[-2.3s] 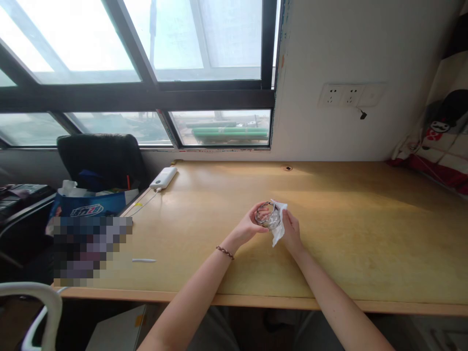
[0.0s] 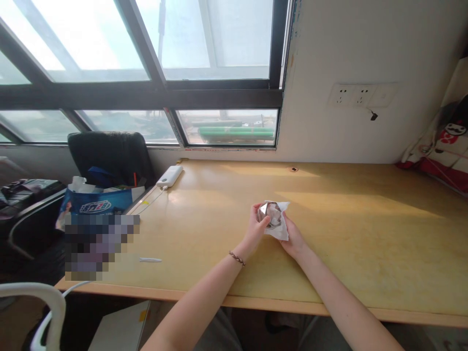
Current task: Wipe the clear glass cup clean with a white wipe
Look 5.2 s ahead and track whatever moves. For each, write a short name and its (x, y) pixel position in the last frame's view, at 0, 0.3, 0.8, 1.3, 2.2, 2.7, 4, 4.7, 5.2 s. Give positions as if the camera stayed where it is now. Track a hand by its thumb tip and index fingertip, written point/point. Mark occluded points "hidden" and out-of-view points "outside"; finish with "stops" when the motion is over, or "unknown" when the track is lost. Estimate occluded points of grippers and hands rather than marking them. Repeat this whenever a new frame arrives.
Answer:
clear faceted glass cup: (270, 214) (275, 223) (277, 224) (273, 229) (280, 220) (273, 220) (278, 213) (274, 218) (273, 227)
white wipe: (279, 223) (281, 221) (277, 209) (278, 216) (273, 214) (269, 208) (270, 208) (260, 215) (268, 209)
left hand: (270, 216)/(265, 206) (254, 203)/(265, 206) (269, 212)/(271, 212) (263, 208)/(267, 220) (276, 218)/(281, 222) (263, 214)/(264, 208) (274, 217)/(275, 220) (264, 209)/(264, 222) (267, 210)/(272, 220)
right hand: (281, 212)/(272, 209) (282, 215)/(274, 215) (282, 215)/(276, 212) (277, 229)/(272, 220) (280, 222)/(284, 205) (272, 225)/(274, 218) (278, 220)/(278, 213) (281, 215)/(276, 222) (282, 217)/(275, 229)

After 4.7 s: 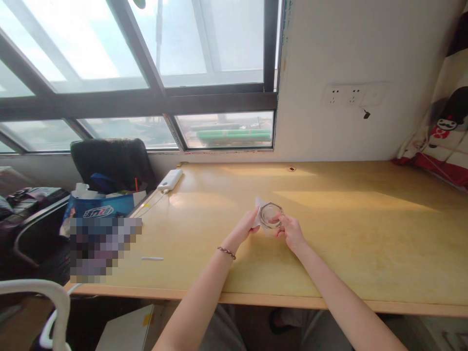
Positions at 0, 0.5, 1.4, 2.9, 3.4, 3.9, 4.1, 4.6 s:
clear faceted glass cup: (271, 216) (271, 226) (279, 212) (280, 212) (275, 216) (275, 214) (279, 210) (280, 213)
white wipe: (258, 214) (266, 208) (269, 213) (268, 211) (261, 208) (264, 209) (263, 210) (269, 212)
left hand: (261, 208)/(262, 221) (264, 209)/(270, 218) (272, 214)/(277, 215) (272, 215)/(272, 219) (263, 207)/(268, 212) (268, 211)/(272, 212) (269, 213)/(274, 213) (260, 209)/(275, 214)
right hand: (279, 214)/(274, 220) (279, 215)/(273, 227) (284, 210)/(278, 212) (275, 218)/(280, 206) (273, 218)/(277, 216) (279, 214)/(282, 217) (280, 213)/(283, 216) (279, 213)/(282, 210)

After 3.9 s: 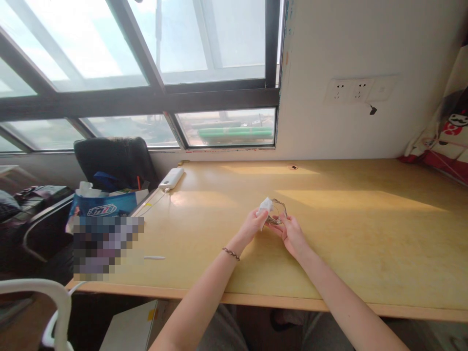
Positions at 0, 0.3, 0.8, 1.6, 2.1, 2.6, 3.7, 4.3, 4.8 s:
clear faceted glass cup: (276, 214) (280, 210) (281, 213) (284, 215) (278, 215) (280, 213) (283, 210) (286, 208) (333, 201)
white wipe: (265, 209) (264, 210) (270, 211) (275, 216) (263, 209) (263, 212) (266, 217) (251, 207) (256, 210)
left hand: (269, 212)/(273, 212) (270, 213)/(275, 213) (261, 209)/(276, 213) (271, 212)/(276, 215) (264, 208)/(272, 212) (265, 209)/(274, 213) (271, 212)/(275, 220) (252, 203)/(255, 203) (258, 206)/(261, 208)
right hand: (281, 214)/(283, 217) (282, 213)/(285, 216) (280, 213)/(284, 210) (281, 215)/(279, 213) (279, 216)/(279, 212) (276, 217)/(278, 218) (283, 214)/(279, 217) (292, 211)/(291, 209) (337, 202)/(336, 203)

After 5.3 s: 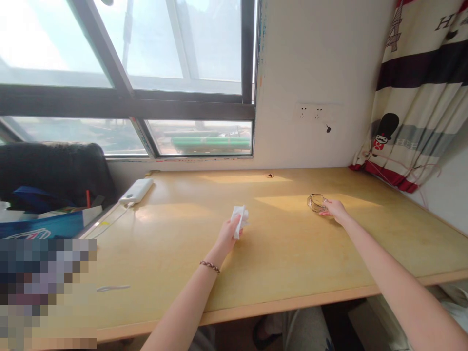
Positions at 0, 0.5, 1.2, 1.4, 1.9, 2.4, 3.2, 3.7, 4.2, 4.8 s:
white wipe: (239, 220) (243, 220) (247, 220) (253, 220) (260, 211) (258, 220) (264, 232) (265, 228) (275, 226) (329, 226)
left hand: (241, 216)/(243, 223) (243, 215)/(248, 225) (243, 216)/(255, 224) (248, 216)/(260, 218) (240, 213)/(254, 210) (250, 222)/(253, 222) (256, 227)/(256, 226) (258, 229)/(259, 221) (261, 235)/(261, 219) (264, 239)/(267, 228)
right hand: (320, 203)/(320, 204) (316, 204)/(317, 205) (317, 200)/(319, 202) (288, 203)/(287, 206) (265, 218)/(263, 217) (266, 219)/(265, 217) (263, 223)/(261, 222) (267, 218)/(269, 227) (283, 213)/(286, 221) (338, 218)/(346, 217)

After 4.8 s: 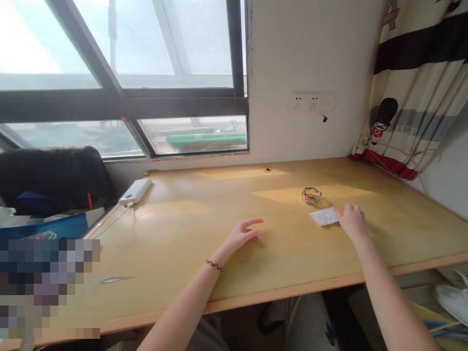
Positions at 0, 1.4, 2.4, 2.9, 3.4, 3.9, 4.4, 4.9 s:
left hand: (260, 232)/(263, 221) (247, 219)/(243, 205) (230, 217)/(233, 220) (247, 219)/(249, 221) stops
right hand: (335, 208)/(343, 207) (248, 215)/(250, 200) (252, 213)/(249, 209) (248, 215)/(243, 219) (245, 217)/(242, 219) stops

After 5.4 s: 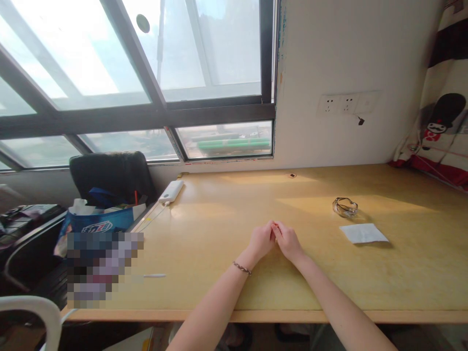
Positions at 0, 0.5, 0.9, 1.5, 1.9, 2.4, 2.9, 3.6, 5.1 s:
left hand: (274, 230)/(276, 230) (273, 230)/(276, 231) (274, 230)/(276, 231) (273, 230)/(277, 231) (273, 230)/(277, 230) (273, 230)/(277, 230) (274, 231)/(277, 231) (183, 287)/(187, 285) (126, 256)/(104, 253)

